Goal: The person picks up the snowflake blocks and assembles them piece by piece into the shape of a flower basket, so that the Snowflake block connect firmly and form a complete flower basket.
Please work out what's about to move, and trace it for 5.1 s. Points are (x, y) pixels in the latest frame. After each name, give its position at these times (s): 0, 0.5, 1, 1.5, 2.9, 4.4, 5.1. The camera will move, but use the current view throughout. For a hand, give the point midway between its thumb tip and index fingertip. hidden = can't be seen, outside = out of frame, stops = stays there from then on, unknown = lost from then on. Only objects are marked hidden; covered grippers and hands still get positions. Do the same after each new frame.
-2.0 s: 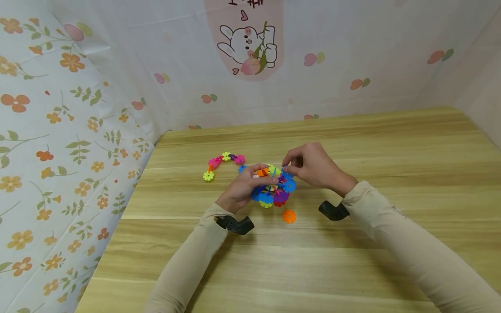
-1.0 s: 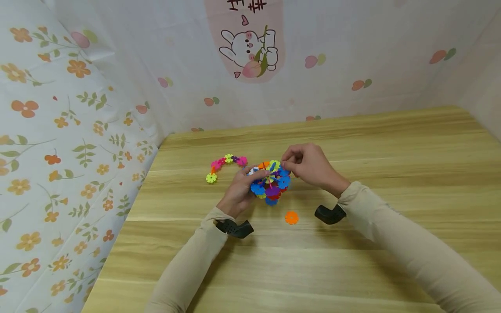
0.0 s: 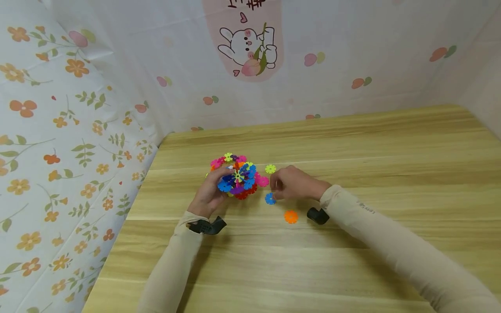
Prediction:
multicolored snowflake block basket body: (239, 180) (247, 182) (266, 188) (277, 187) (279, 190) (270, 186) (278, 191)
blue snowflake block: (270, 199) (274, 196) (288, 170) (294, 174) (293, 181) hidden hidden
orange snowflake block: (291, 217) (291, 217) (291, 217) (291, 217) (291, 217) (299, 187) (287, 165)
left hand: (238, 165) (246, 170) (268, 175) (279, 176) (282, 178) (273, 172) (283, 177)
right hand: (276, 195) (277, 196) (291, 170) (296, 172) (292, 175) (300, 186) (290, 163)

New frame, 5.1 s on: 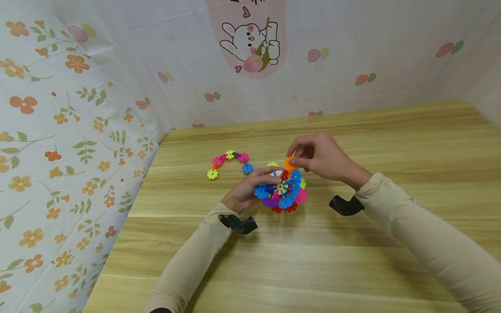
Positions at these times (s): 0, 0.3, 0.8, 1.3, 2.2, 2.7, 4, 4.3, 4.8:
multicolored snowflake block basket body: (280, 190) (282, 191) (284, 189) (286, 193) (279, 175) (250, 175) (269, 187) (275, 186) (279, 189)
orange snowflake block: (290, 163) (290, 169) (291, 169) (292, 175) (294, 168) (268, 175) (287, 193) (293, 195) (297, 199)
yellow-green snowflake block: (272, 165) (272, 165) (272, 165) (272, 165) (272, 165) (272, 165) (289, 163) stops
left hand: (286, 175) (287, 176) (289, 175) (289, 176) (266, 166) (247, 164) (270, 172) (277, 172) (283, 174)
right hand: (293, 161) (293, 165) (293, 164) (290, 171) (295, 160) (292, 162) stops

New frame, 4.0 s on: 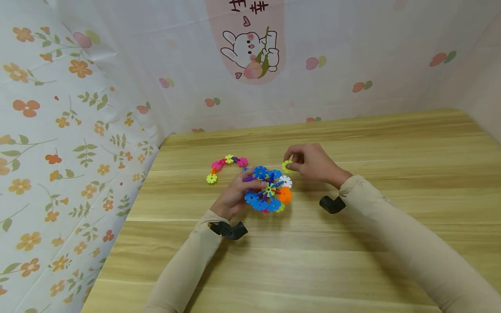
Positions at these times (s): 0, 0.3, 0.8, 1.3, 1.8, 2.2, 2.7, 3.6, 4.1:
multicolored snowflake block basket body: (268, 190) (274, 190) (278, 193) (280, 193) (280, 195) (279, 199) (280, 203) (275, 198) (273, 197)
orange snowflake block: (286, 197) (292, 199) (296, 202) (298, 204) (299, 208) (299, 212) (299, 215) (293, 211) (291, 211)
yellow-green snowflake block: (287, 167) (287, 167) (289, 168) (292, 168) (291, 173) (290, 176) (289, 180) (295, 159) (281, 173)
left hand: (269, 176) (276, 176) (282, 178) (283, 180) (286, 179) (285, 181) (288, 184) (280, 182) (279, 179)
right hand: (289, 166) (288, 165) (288, 166) (291, 165) (291, 171) (289, 173) (290, 177) (293, 157) (282, 168)

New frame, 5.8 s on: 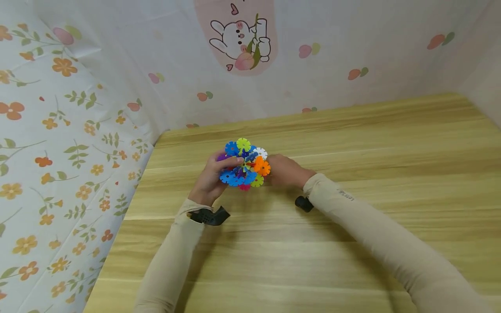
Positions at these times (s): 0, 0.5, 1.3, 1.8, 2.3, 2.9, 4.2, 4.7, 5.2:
multicolored snowflake block basket body: (243, 165) (258, 167) (278, 176) (281, 177) (283, 179) (292, 177) (300, 165) stops
arched snowflake block handle: (224, 154) (224, 154) (224, 154) (224, 154) (224, 154) (224, 154) (224, 154) (225, 154) (218, 135)
orange snowflake block: (264, 168) (278, 170) (297, 180) (299, 178) (301, 180) (308, 177) (316, 167) stops
yellow-green snowflake block: (243, 144) (257, 147) (279, 157) (283, 159) (284, 160) (293, 159) (304, 150) stops
pink snowflake block: hidden hidden (294, 159) (295, 161) (295, 163) (303, 162) (314, 156) stops
left hand: (245, 155) (258, 159) (278, 166) (282, 166) (284, 168) (285, 166) (216, 155) (209, 171) (206, 157)

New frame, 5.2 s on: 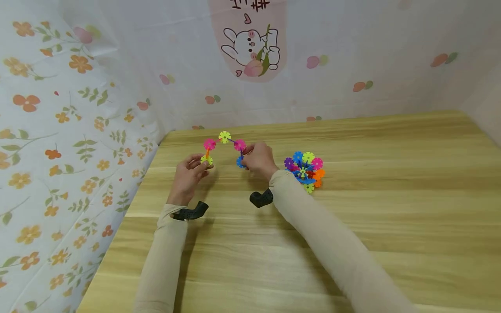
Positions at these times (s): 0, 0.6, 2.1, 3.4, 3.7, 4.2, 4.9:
arched snowflake block handle: (225, 138) (291, 125) (308, 146) (300, 147) (307, 151) stops
yellow-green snowflake block: (308, 157) (308, 157) hidden hidden (317, 162) stops
left hand: (211, 159) (266, 156) (321, 165) (282, 176) (285, 171) stops
right hand: (246, 158) (316, 146) (328, 163) (298, 181) (295, 183) (294, 180) (292, 179)

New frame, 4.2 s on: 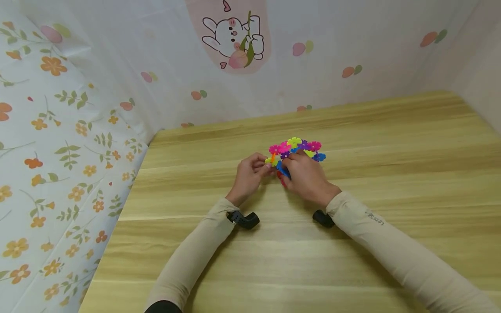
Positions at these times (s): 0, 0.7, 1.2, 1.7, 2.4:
arched snowflake block handle: (294, 143) (294, 141) (297, 137) (295, 134) (290, 133)
yellow-green snowflake block: (309, 153) (306, 151) (307, 145) (305, 144) (301, 146)
right hand: (286, 173) (283, 172) (288, 168) (286, 165) (325, 145)

